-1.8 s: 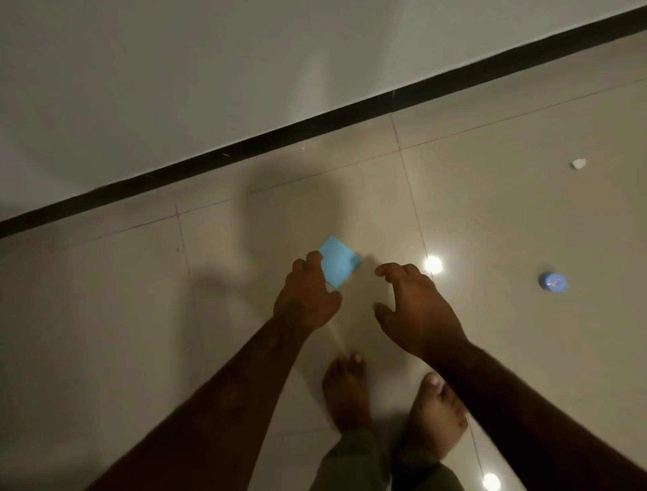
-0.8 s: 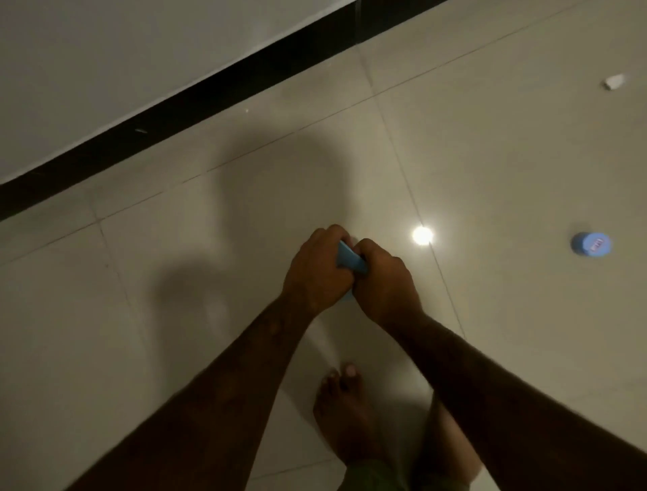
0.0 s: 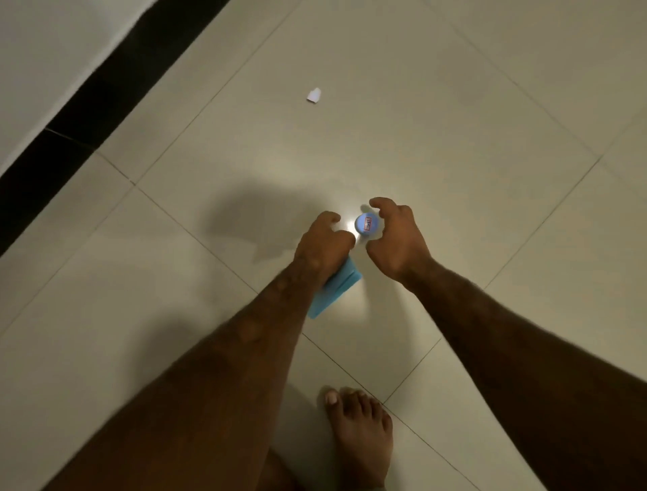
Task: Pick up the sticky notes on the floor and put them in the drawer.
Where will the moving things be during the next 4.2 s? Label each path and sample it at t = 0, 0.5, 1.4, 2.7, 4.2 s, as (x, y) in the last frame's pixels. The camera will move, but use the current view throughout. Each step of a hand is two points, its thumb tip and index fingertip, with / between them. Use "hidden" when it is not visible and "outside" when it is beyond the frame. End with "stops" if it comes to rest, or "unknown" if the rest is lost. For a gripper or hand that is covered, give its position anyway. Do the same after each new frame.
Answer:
blue sticky notes: (336, 286) (328, 300) hidden hidden hidden
small round blue container: (367, 224) (358, 244) hidden hidden hidden
left hand: (349, 241)/(342, 221) (354, 246)/(350, 236) unknown
right hand: (374, 245)/(372, 204) (357, 261)/(358, 236) unknown

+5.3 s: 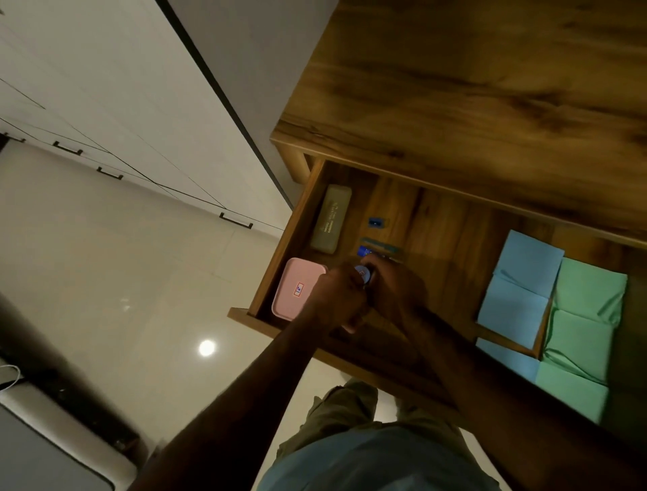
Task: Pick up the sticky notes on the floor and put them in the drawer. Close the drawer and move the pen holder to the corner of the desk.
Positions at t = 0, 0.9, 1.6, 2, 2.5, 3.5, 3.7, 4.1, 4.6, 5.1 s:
small round blue container: (362, 274) hidden (372, 283) (372, 283) (372, 283) (372, 283) (372, 283) (372, 283) hidden hidden
wooden desk drawer: (435, 299) (435, 299) (435, 299) (435, 299) (441, 317) (442, 300) (441, 286) (451, 261) (456, 239) (458, 221)
left hand: (365, 299)/(365, 300) (469, 248)/(485, 237) (487, 307)/(500, 297) (455, 345)/(460, 336) (404, 404)/(404, 388) (413, 359)/(423, 356) (419, 343)/(431, 337) (439, 297)/(449, 283) (453, 246)/(471, 228) (441, 245)/(462, 171)
right hand: (355, 275)/(360, 266) (487, 255)/(482, 238) (504, 314)/(498, 291) (477, 346)/(473, 328) (429, 400)/(431, 391) (443, 370)/(444, 358) (453, 349)/(449, 338) (459, 341)/(466, 328) (474, 300)/(485, 256) (473, 268)/(495, 221)

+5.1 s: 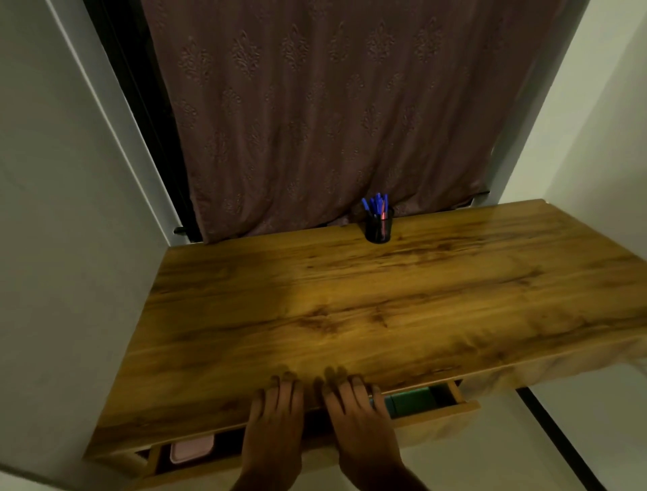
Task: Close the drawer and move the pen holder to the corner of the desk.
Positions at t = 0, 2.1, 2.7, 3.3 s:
wooden desk drawer: (308, 435) hidden (405, 392) hidden

